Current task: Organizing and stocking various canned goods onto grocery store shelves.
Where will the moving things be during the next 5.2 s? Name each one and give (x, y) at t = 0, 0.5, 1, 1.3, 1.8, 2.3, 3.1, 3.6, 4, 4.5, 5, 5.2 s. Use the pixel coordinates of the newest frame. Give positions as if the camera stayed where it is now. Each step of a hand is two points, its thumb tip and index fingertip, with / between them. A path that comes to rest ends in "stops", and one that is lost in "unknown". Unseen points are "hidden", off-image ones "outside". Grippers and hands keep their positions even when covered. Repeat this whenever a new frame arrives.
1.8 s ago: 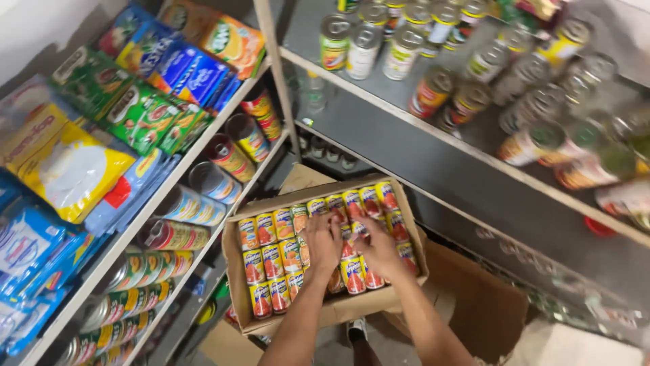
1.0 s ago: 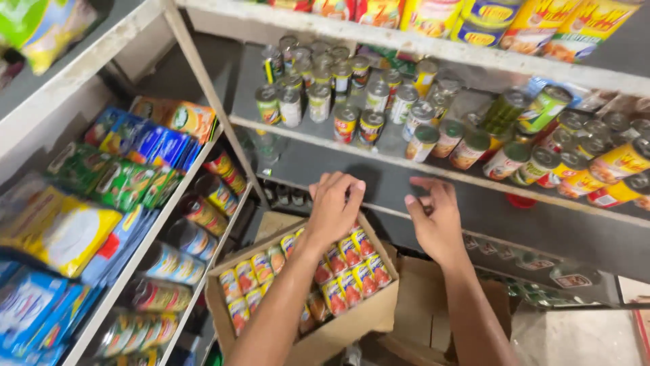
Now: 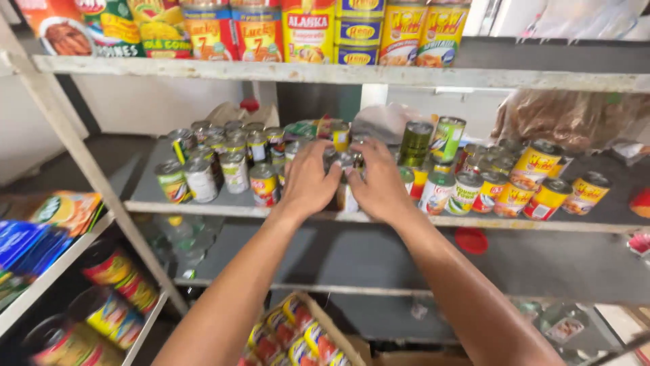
small yellow Argentina can: (340, 136) hidden hidden hidden (333, 106) (322, 183) outside outside outside outside outside outside
left hand: (337, 165)/(331, 144) (322, 121)/(315, 107) (320, 137)/(328, 126) (317, 138)/(325, 132) (331, 125)/(318, 99) (331, 222)/(308, 180) outside outside outside outside outside outside
right hand: (351, 171)/(353, 147) (332, 123)/(340, 103) (334, 127)/(329, 120) (335, 129)/(328, 108) (330, 108)/(338, 87) (323, 180)/(336, 136) outside outside outside outside outside outside

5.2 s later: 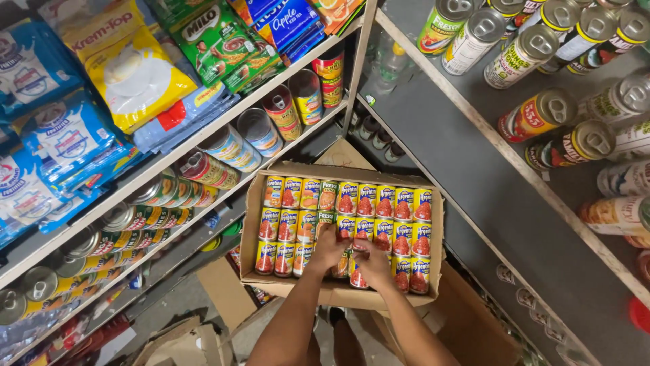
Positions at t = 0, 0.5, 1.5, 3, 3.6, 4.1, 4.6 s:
small yellow Argentina can: (345, 230) (354, 215) stops
left hand: (350, 241)/(343, 231) (353, 237)/(332, 219) outside/(467, 322) outside outside outside outside
right hand: (355, 254)/(355, 241) (364, 263)/(365, 254) outside outside outside outside outside

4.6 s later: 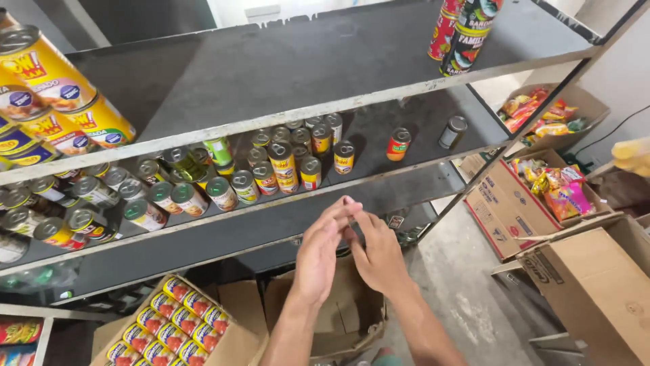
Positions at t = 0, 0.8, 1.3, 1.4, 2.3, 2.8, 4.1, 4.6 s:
left hand: (327, 223)/(352, 206) (533, 76)/(480, 30) outside outside outside outside (533, 36)/(519, 38) (366, 97)/(360, 91)
right hand: (352, 236)/(352, 203) (622, 30)/(615, 3) outside outside outside outside (531, 50)/(538, 49) (356, 96)/(361, 103)

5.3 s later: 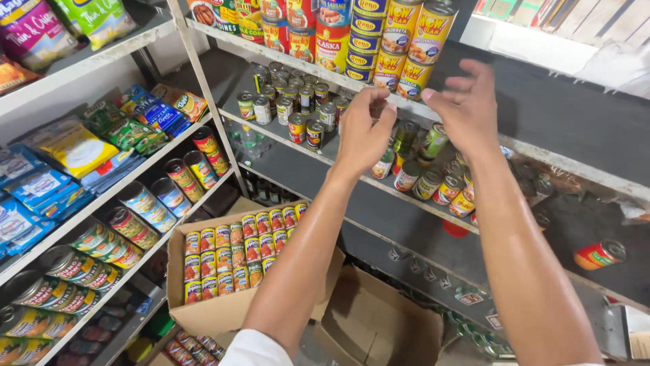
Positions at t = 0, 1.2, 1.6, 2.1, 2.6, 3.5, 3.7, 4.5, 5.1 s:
yellow Wow Ulam mechado and afritada can stack: (425, 56) (504, 76) (554, 84) (568, 87) (608, 95) (618, 100) (623, 91) (577, 113) (577, 113)
three-can stack of yellow Wow Ulam and Argentina cans: (397, 36) (419, 36) (428, 37) (466, 44) (525, 58) (553, 64) (556, 57) (520, 84) (520, 84)
yellow Wow Ulam menudo can stack: hidden hidden hidden (432, 42) (432, 42) (432, 42) (432, 42) (429, 43) (445, 48)
left hand: (391, 107)/(385, 93) (424, 77)/(391, 70) (431, 76)/(404, 69) (463, 86)/(436, 77) (514, 102)/(489, 87) (527, 118)/(512, 97) (513, 113)/(504, 99) (430, 92)/(403, 56) (438, 85)/(421, 63)
right hand: (430, 97)/(467, 68) (478, 89)/(509, 71) (521, 98)/(557, 74) (538, 100)/(576, 79) (572, 109)/(613, 87) (580, 122)/(608, 109) (582, 119)/(622, 100) (444, 60)/(447, 49) (426, 65)/(440, 62)

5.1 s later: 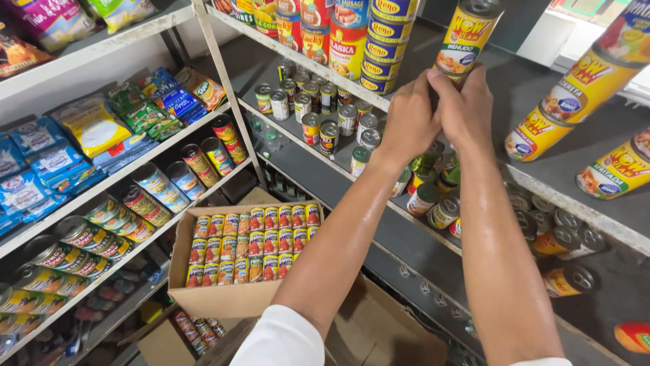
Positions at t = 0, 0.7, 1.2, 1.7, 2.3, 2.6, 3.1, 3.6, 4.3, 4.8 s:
yellow Wow Ulam menudo can stack: (462, 53) (437, 77) stops
left hand: (446, 97)/(430, 69) (391, 187)/(384, 156) (368, 283)/(386, 236) (305, 180)/(315, 175) (356, 294)/(392, 264) (375, 238)/(385, 220) (446, 263)/(442, 282) (541, 351)/(548, 345) (568, 362)/outside outside
right hand: (434, 72)/(454, 69) (412, 144)/(453, 121) (397, 212)/(341, 194) (309, 239)/(309, 212) (392, 238)/(366, 216) (406, 251)/(369, 232) (475, 291)/(460, 283) (555, 342)/(550, 343) (566, 364)/(568, 360) outside

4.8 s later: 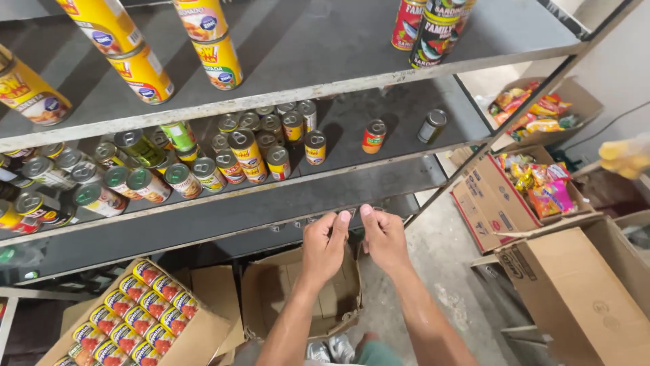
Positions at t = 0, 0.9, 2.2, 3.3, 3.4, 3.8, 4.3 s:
red Young's Town sardine can: (449, 5) (449, 5) outside (123, 281) (102, 310) outside outside
black Family's sardine can: (437, 39) (437, 39) (437, 58) (172, 313) (160, 338) outside outside
left hand: (346, 214)/(342, 235) (476, 44)/(460, 21) (542, 36)/outside outside outside outside outside
right hand: (366, 210)/(370, 237) outside (528, 10)/outside outside outside outside outside

